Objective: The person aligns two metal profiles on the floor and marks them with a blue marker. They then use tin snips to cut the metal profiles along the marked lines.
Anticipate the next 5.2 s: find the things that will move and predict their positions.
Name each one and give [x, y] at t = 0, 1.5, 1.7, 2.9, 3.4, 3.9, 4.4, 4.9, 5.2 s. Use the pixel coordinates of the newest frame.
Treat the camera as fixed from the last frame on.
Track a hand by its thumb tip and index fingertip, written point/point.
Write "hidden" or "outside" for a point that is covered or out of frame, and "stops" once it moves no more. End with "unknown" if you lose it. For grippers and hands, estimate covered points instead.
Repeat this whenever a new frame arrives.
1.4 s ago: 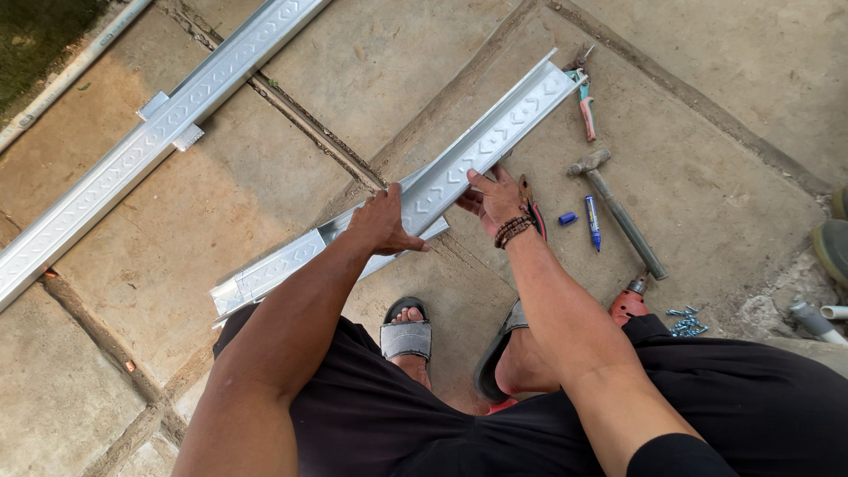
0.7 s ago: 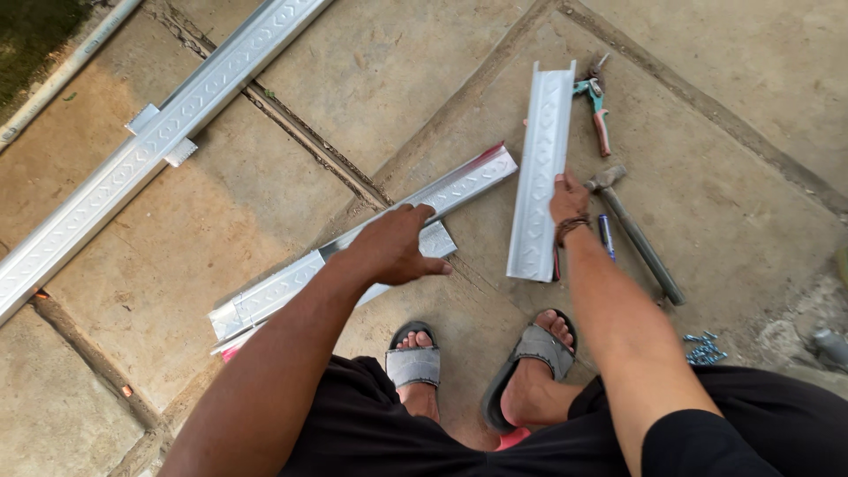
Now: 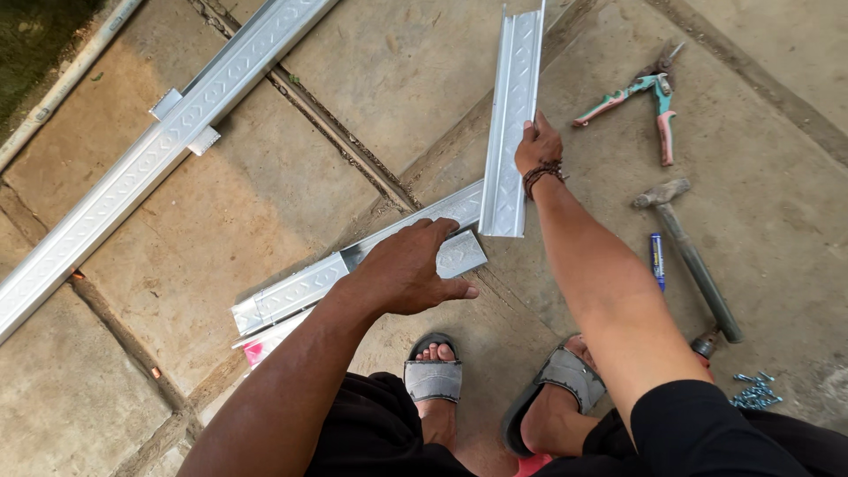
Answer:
short silver metal channel with end tabs: [513, 122] [512, 121] [512, 121] [500, 150] [470, 168] [494, 245] [494, 251] [516, 233] [544, 201]
left hand: [474, 296]/[452, 226] [423, 300]/[407, 261] [426, 300]/[409, 261] [446, 237]/[434, 239] [422, 254]/[423, 243] [411, 289]/[415, 271] [420, 295]/[410, 281] [432, 289]/[420, 262] [418, 276]/[401, 262]
right hand: [525, 116]/[535, 104] [572, 274]/[592, 267] [580, 275]/[599, 265] [492, 225]/[493, 227] [443, 271]/[446, 263] [514, 248]/[508, 250] [516, 255]/[510, 260] [545, 233]/[536, 237] [575, 204]/[564, 207]

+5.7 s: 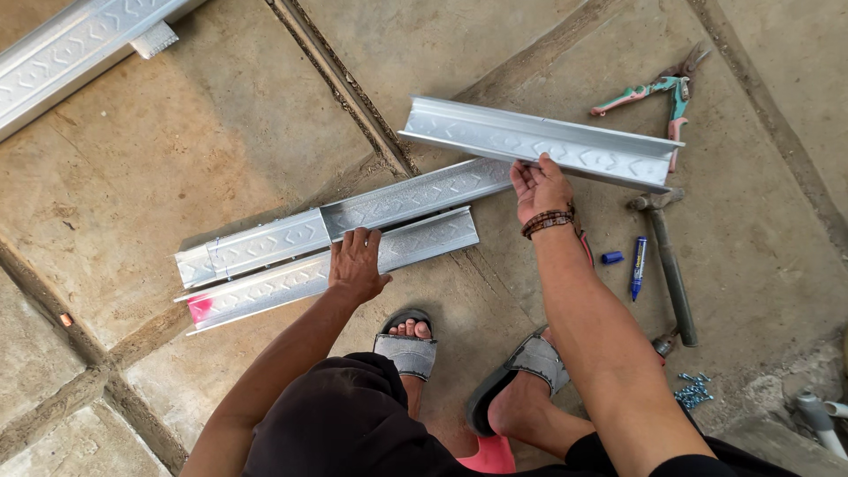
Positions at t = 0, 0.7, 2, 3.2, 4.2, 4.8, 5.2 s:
short silver metal channel with end tabs: [539, 143] [511, 181] [469, 230] stops
blue marker: [639, 266] [639, 266] [639, 266] [641, 262] [366, 232] stops
left hand: [390, 281]/[376, 234] [375, 286]/[356, 237] [373, 290]/[357, 242] [369, 286]/[339, 235] [378, 291]/[340, 242] stops
right hand: [546, 152]/[534, 154] [554, 185]/[538, 191] [501, 226]/[494, 237] [632, 260]/[665, 260] [360, 238]/[368, 232] [362, 240]/[372, 236] [363, 240]/[374, 236]

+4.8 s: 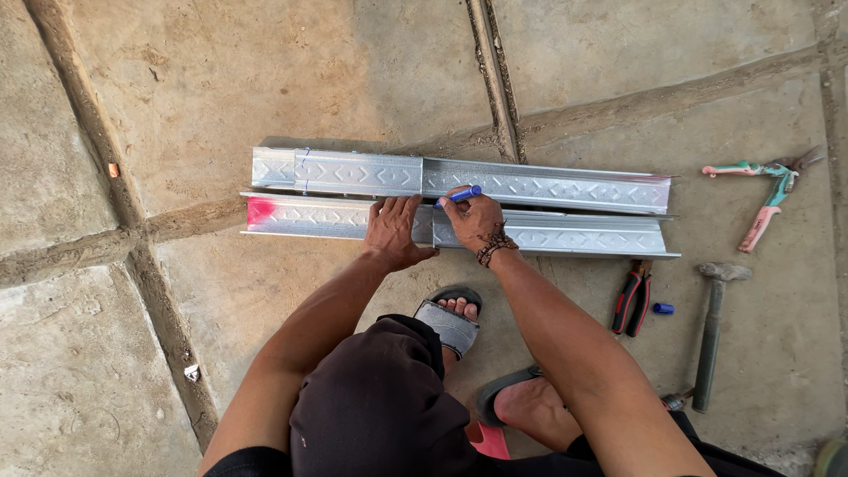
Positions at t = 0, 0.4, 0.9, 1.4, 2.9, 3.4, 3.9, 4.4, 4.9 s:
short silver metal channel with end tabs: [549, 235] [549, 235] [549, 235] [549, 235] [549, 235] [549, 235] [549, 235] [548, 218] [595, 244]
blue marker: [460, 196] [461, 196] [461, 216] [444, 283] [630, 259] [672, 326] [693, 322] stops
left hand: [436, 257]/[416, 196] [435, 258]/[416, 196] [404, 235]/[413, 193] [399, 232]/[414, 194] [409, 217]/[413, 188] [458, 251]/[459, 222] [448, 252]/[444, 230] [396, 230]/[372, 153] [586, 325]/[574, 223]
right hand: [439, 202]/[447, 201] [440, 202]/[448, 203] [444, 222]/[451, 220] [439, 286]/[436, 263] [617, 244]/[615, 260] [653, 309]/[652, 331] [586, 249]/[564, 263] [556, 214]/[537, 226] [616, 237]/[587, 241]

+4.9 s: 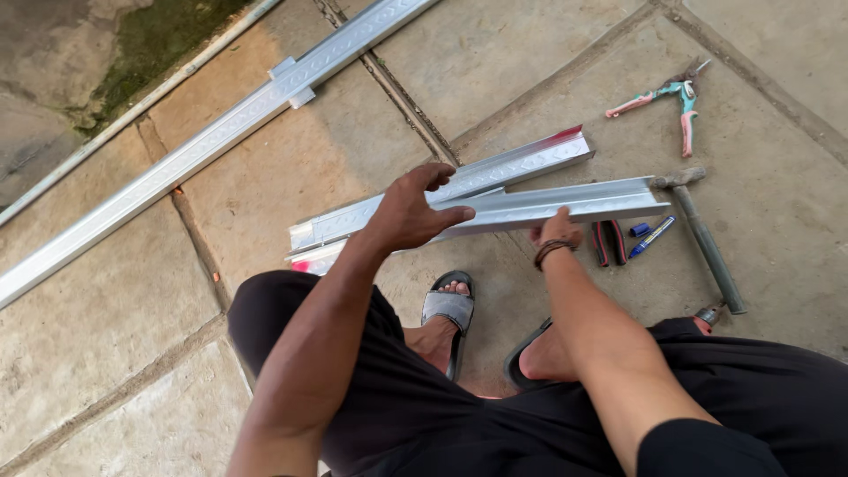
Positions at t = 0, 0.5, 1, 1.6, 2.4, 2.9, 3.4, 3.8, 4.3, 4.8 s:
short silver metal channel with end tabs: [537, 208] [535, 108] [516, 108] [503, 129] [493, 144] [475, 128] [469, 127] [464, 131] [462, 135] [458, 121]
left hand: [474, 223]/[450, 173] [465, 228]/[428, 111] [443, 180]/[433, 111] [449, 187]/[444, 132] [463, 168]/[444, 158] [449, 149]/[429, 137] [443, 149]/[421, 136] [442, 153]/[420, 138] [441, 155]/[422, 137] [436, 140]/[417, 122]
right hand: [566, 203]/[549, 217] [579, 98]/[561, 99] [561, 102]/[537, 108] [556, 138]/[524, 147] [530, 153]/[504, 162] [533, 165]/[497, 178] [529, 171]/[497, 188] [525, 176]/[497, 194] [589, 181]/[547, 191] [527, 177]/[523, 194]

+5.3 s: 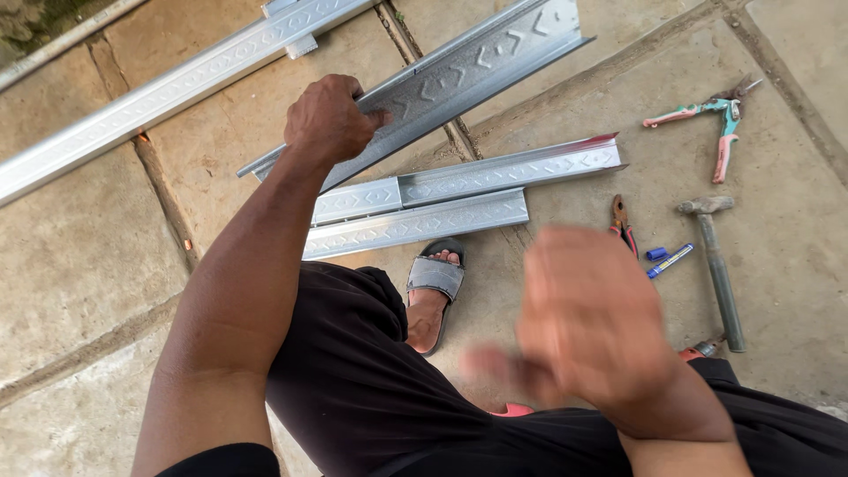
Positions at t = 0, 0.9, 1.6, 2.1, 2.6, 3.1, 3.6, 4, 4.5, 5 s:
short silver metal channel with end tabs: [421, 93] [451, 102] [526, 125] [524, 143] [521, 122] [432, 145] [429, 149] [428, 134] [473, 98] [495, 144]
left hand: [389, 123]/[363, 110] [426, 123]/[396, 117] [500, 136]/[470, 135] [482, 141]/[463, 137] [456, 136]/[435, 130] [375, 168]/[354, 165] [372, 174]/[353, 170] [371, 162]/[352, 161] [413, 127]/[390, 129] [447, 153]/[434, 147]
right hand: [475, 360]/[548, 344] [660, 152]/[684, 163] [715, 225]/[723, 231] [687, 168]/[729, 163] [532, 217]/[528, 215] [442, 280]/[435, 273] [430, 284]/[428, 283] [454, 266]/[454, 265] [624, 116]/[674, 108] [666, 104]/[729, 149]

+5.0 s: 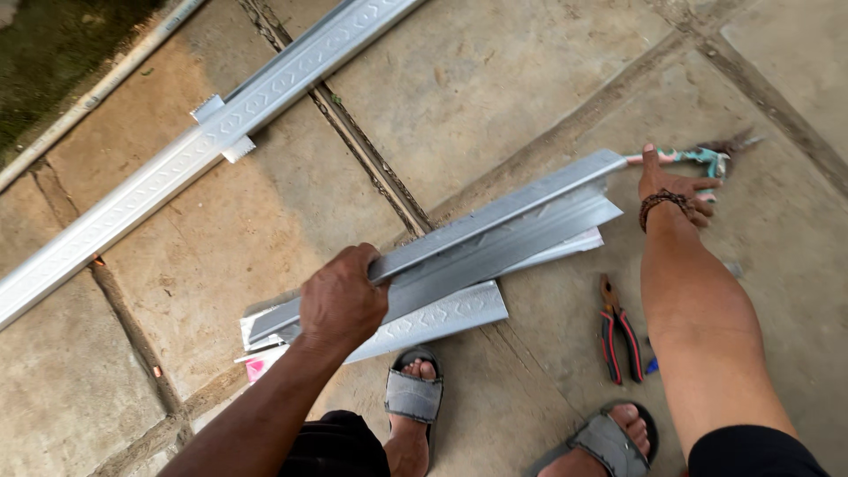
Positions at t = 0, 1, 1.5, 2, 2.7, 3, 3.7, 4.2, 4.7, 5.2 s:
short silver metal channel with end tabs: [444, 254] [456, 197] [451, 184] [419, 196] [439, 241] [438, 284] [477, 292] [479, 290] [453, 229] [373, 200]
teal and pink tin snips: [700, 164] [648, 250] [534, 310] [457, 323] [514, 324] [525, 343] [534, 384] [533, 378] [502, 355] [448, 332]
left hand: [390, 276]/[375, 270] [389, 214]/[390, 205] [395, 189]/[401, 168] [364, 196]/[371, 180] [392, 235]/[392, 228] [415, 279]/[420, 268] [452, 293]/[450, 283] [455, 292]/[455, 280] [414, 233]/[417, 222] [323, 204]/[329, 190]
right hand: [643, 147]/[726, 187] [636, 246]/[616, 251] [529, 337]/[523, 308] [469, 351]/[469, 286] [512, 355]/[518, 307] [524, 381]/[535, 335] [530, 425]/[542, 378] [532, 420]/[542, 375] [505, 396]/[508, 339] [456, 359]/[452, 293]

